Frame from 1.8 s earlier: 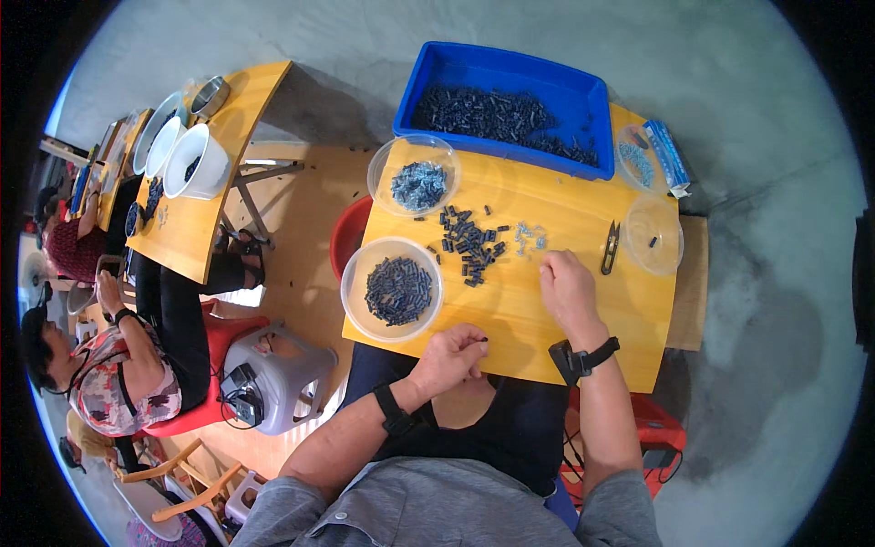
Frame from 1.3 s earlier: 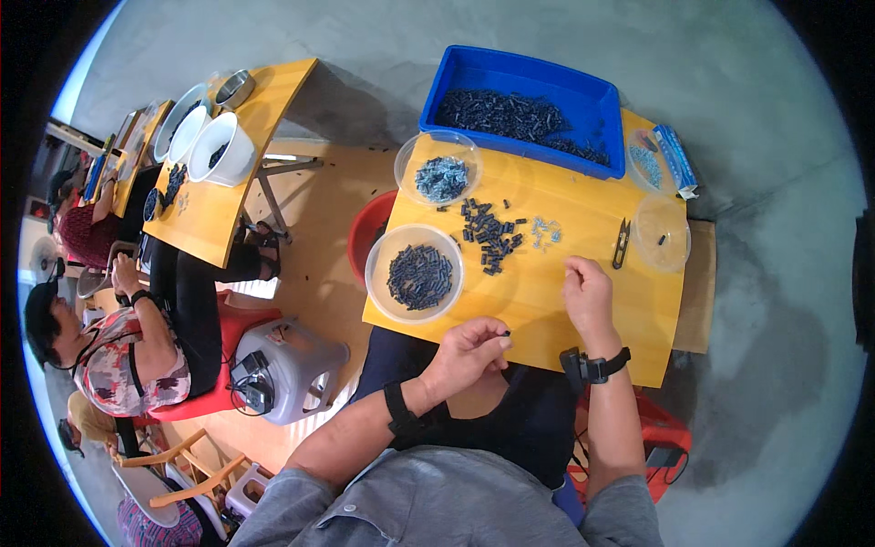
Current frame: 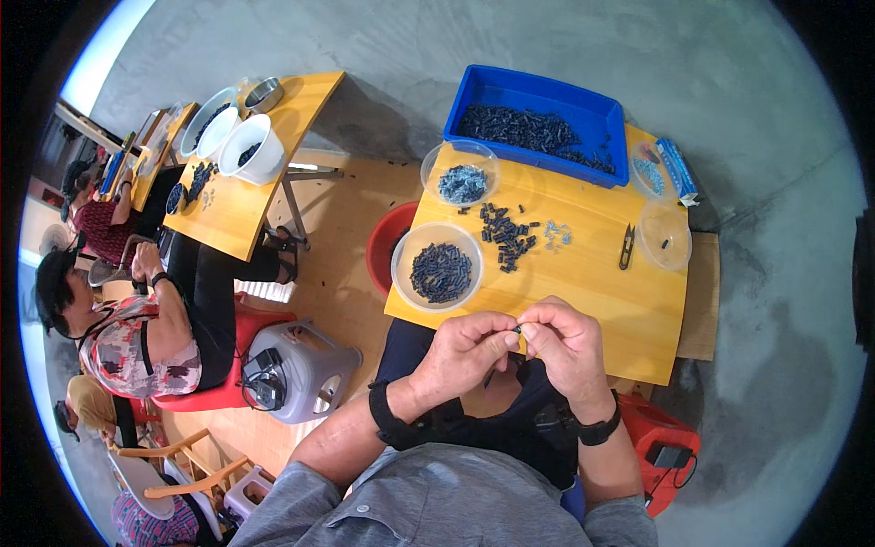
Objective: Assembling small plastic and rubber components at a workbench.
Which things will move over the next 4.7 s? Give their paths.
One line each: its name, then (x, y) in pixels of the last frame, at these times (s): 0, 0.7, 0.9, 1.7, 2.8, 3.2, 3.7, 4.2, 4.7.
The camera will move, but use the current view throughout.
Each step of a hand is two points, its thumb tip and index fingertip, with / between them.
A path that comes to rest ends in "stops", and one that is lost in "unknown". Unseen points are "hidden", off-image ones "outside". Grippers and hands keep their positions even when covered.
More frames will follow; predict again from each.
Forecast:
black plastic sleeve: (517, 330) (514, 326) (515, 326) (519, 322) (513, 334) (509, 349) (509, 341) (503, 324) (502, 325)
left hand: (514, 335)/(521, 331) (515, 332)/(522, 331) (515, 333)/(520, 336) (517, 330)/(522, 331) (508, 336)/(513, 337) (507, 354)/(509, 354) (506, 346)/(510, 347) (502, 329)/(502, 328) (502, 330)/(501, 329)
right hand: (527, 326)/(521, 323) (525, 327)/(526, 322) (525, 328)/(527, 325) (529, 328)/(531, 324) (514, 363)/(513, 361) (538, 297)/(538, 292) (536, 283)/(538, 279) (535, 283)/(538, 279) (536, 229)/(541, 228)

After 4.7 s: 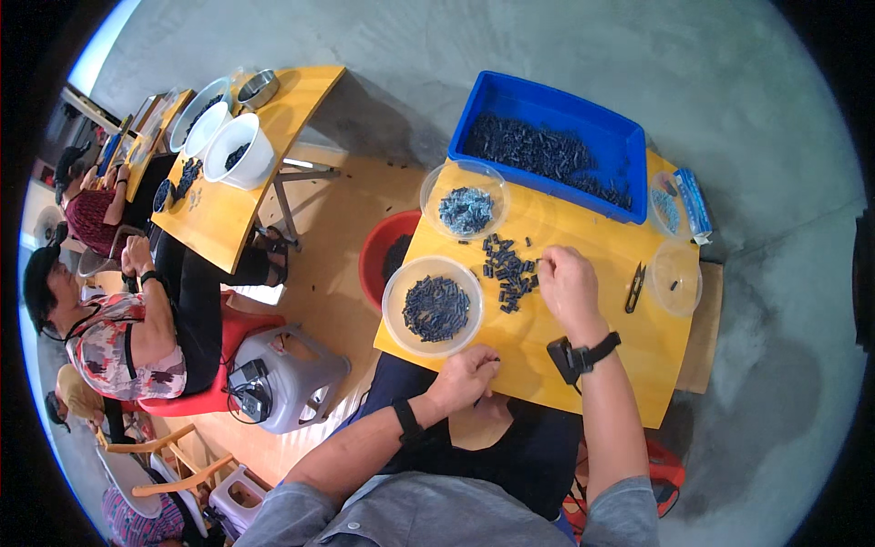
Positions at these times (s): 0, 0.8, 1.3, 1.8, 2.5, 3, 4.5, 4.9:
black plastic sleeve: (498, 361) (498, 364) (515, 380) (512, 401) (511, 395) (508, 382) (512, 372) (527, 391)
thin dark plastic pin: hidden (537, 254) (541, 349) (524, 383) (517, 384) (514, 372) hidden hidden
left hand: (497, 367)/(496, 365) (498, 369)/(499, 365) (510, 379)/(516, 372) (511, 391)/(521, 390) (511, 388)/(521, 387) (509, 378)/(517, 373) (512, 370)/(520, 368) (518, 390)/(524, 380)
right hand: (543, 263)/(548, 263) (543, 260)/(542, 258) (550, 351)/(543, 345) (537, 381)/(527, 374) (528, 382)/(524, 376) (521, 372)/(521, 369) (519, 358)/(518, 360) (543, 361)/(513, 390)

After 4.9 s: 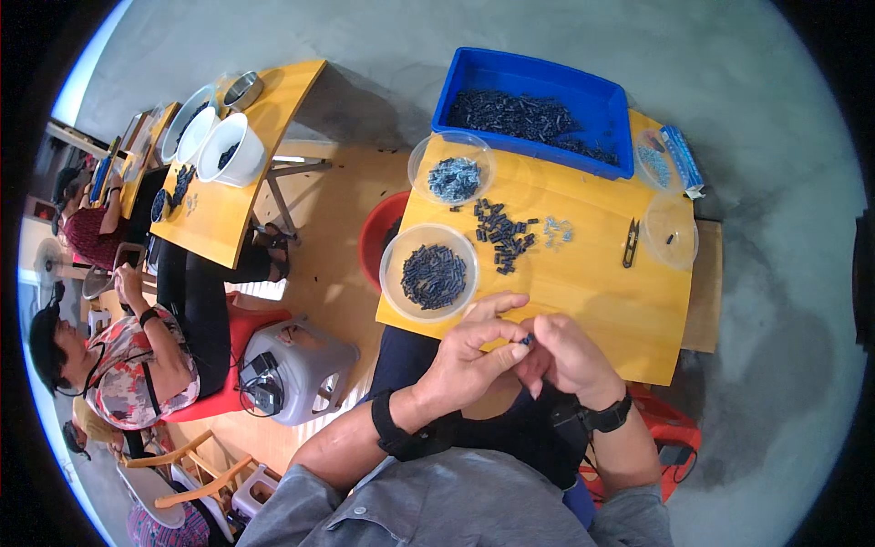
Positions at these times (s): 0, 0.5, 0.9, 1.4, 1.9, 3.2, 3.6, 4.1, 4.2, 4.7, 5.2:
clear plastic bowl: (670, 231) (670, 231) (670, 231) (670, 231) (670, 231) (671, 230) (666, 261) (662, 276) stops
black plastic sleeve: (526, 341) (539, 369) (531, 368) hidden hidden (648, 264) stops
black plastic sleeve: hidden hidden hidden hidden hidden hidden hidden hidden hidden (516, 268) (530, 306)
left hand: (521, 346)/(526, 337) (534, 378)/(546, 371) (519, 376)/(524, 375) (521, 371)/(536, 367) (520, 369)/(529, 370) (498, 334)/(499, 331) (503, 331)/(505, 330) (505, 338)/(505, 330) (506, 342)/(507, 331) (505, 345)/(506, 334) (521, 326)/(521, 307)
right hand: (542, 314)/(517, 349) (553, 350)/(532, 391) (539, 345)/(528, 397) (526, 348)/(524, 385) (529, 338)/(524, 385) (656, 255)/(666, 256) (653, 297)/(661, 305) (561, 304)/(565, 297) (536, 291)/(538, 283) (520, 276)/(523, 269) (532, 313)/(531, 308)

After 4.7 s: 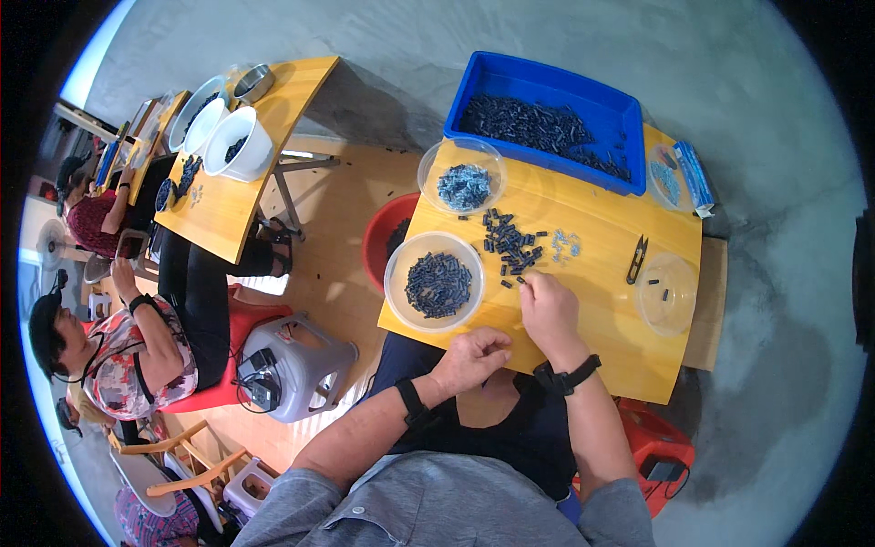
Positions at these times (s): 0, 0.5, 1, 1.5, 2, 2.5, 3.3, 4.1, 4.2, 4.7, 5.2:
black plastic sleeve: (521, 279) (534, 319) (526, 355) (516, 372) (521, 362) (526, 349) (529, 348) (525, 364) (521, 366) (514, 371) (519, 381)
small light-blue rubber piece: hidden hidden hidden hidden hidden (567, 294) (556, 321) (544, 342) (544, 345) (535, 359) (538, 369)
left hand: (506, 355)/(507, 344) (523, 339)/(524, 319) (528, 352)/(525, 356) (511, 366)/(514, 376) (510, 366)/(517, 374) (519, 350)/(528, 352) (523, 351)/(529, 353) (519, 366)/(524, 369) (517, 368)/(523, 372) (512, 374)/(519, 376) (516, 380)/(522, 379)
right hand: (525, 287)/(528, 280) (535, 326)/(534, 321) (533, 358)/(528, 351) (563, 277)/(567, 276) (565, 269)/(567, 268) (573, 290)/(569, 289) (559, 322)/(553, 316) (547, 342)/(540, 336) (547, 345)/(540, 339) (540, 360)/(534, 352) (543, 370)/(537, 363)

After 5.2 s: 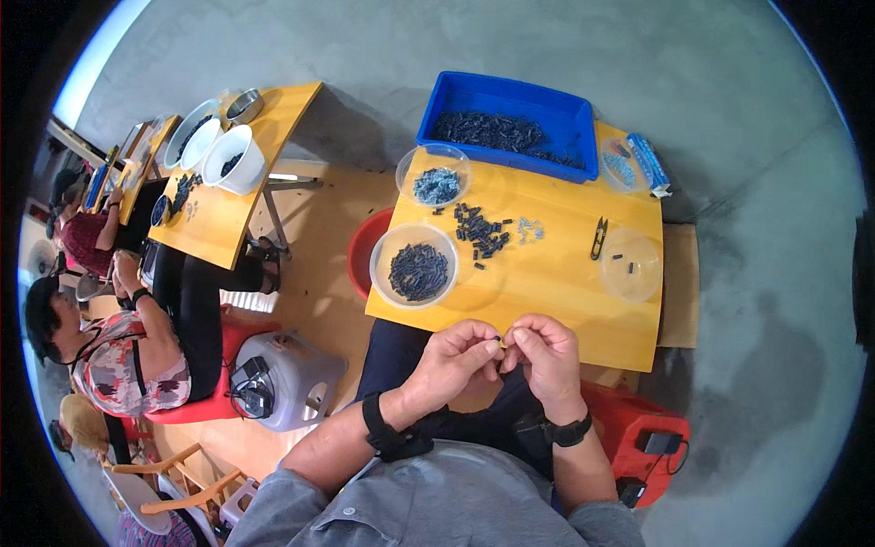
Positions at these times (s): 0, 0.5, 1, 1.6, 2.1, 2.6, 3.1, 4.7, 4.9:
black plastic sleeve: (498, 342) (518, 336) (511, 333) (504, 329) (500, 327) (506, 325) (499, 331) (482, 370) (483, 367)
left hand: (494, 341)/(500, 340) (514, 339)/(523, 341) (507, 336)/(516, 341) (501, 333)/(509, 336) (495, 332)/(503, 336) (500, 332)/(507, 337) (495, 335)/(503, 338) (479, 373)/(485, 369) (480, 369)/(484, 367)
right hand: (519, 332)/(512, 326) (538, 326)/(529, 323) (520, 327)/(512, 329) (509, 332)/(509, 328) (508, 327)/(509, 325) (508, 330)/(512, 328) (506, 333)/(507, 331) (416, 280)/(417, 280) (417, 277)/(416, 275)

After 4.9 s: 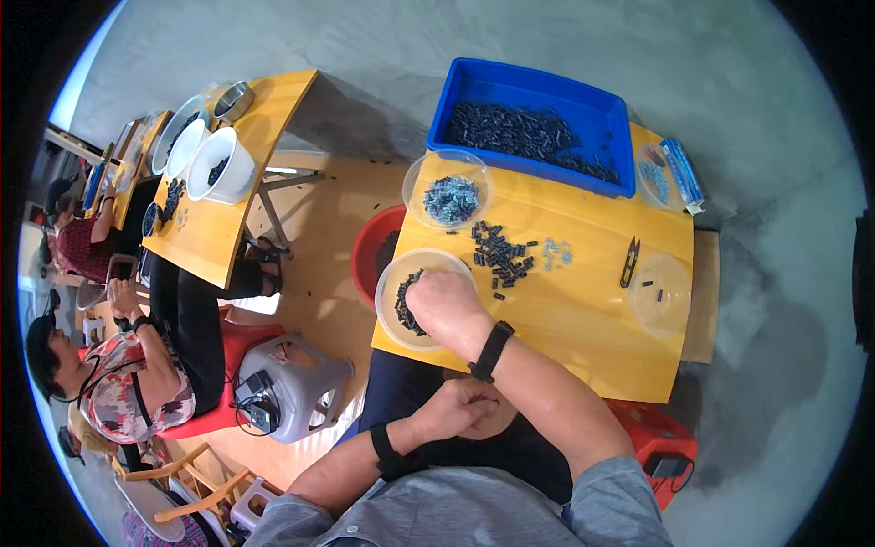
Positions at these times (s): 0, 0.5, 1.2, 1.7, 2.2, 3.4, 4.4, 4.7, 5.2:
black plastic sleeve: (498, 402) (503, 387) (511, 367) (527, 353) (526, 351) (525, 349) (544, 361) (534, 365) (530, 368)
bunch of thin dark plastic pins: hidden hidden (498, 295) (589, 307) stops
thin dark plastic pin: hidden hidden hidden hidden hidden (589, 309) (569, 334) (549, 356) (537, 362)
left hand: (495, 405)/(499, 401) (489, 388)/(493, 390) (503, 371)/(508, 368) (525, 357)/(526, 359) (525, 354)/(525, 356) (521, 352)/(522, 355) (536, 365)/(541, 365) (529, 371)/(536, 370) (526, 372)/(532, 372)
right hand: (428, 305)/(427, 301) (429, 303)/(427, 301) (500, 300)/(494, 291) (591, 313)/(591, 309) (591, 318)/(596, 301) (589, 322)/(591, 314) (575, 337)/(569, 331) (554, 359)/(550, 351) (545, 363)/(542, 356)

